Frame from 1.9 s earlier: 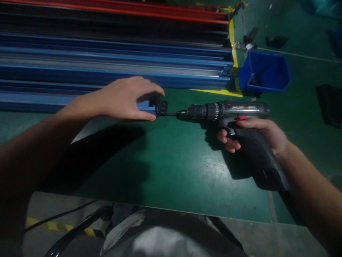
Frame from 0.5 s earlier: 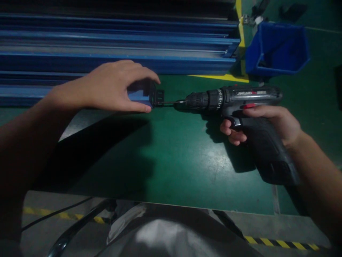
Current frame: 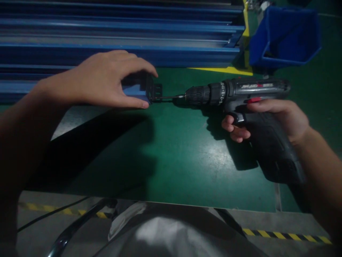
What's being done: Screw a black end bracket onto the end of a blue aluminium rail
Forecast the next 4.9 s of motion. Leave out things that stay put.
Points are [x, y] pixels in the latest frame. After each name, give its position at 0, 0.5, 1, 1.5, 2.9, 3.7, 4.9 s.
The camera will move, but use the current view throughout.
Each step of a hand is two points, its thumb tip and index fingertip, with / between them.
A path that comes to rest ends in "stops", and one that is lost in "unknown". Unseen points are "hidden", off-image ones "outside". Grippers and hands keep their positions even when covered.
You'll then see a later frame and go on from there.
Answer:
left hand: [146, 105]/[162, 74] [149, 106]/[155, 76] [148, 107]/[155, 76] stops

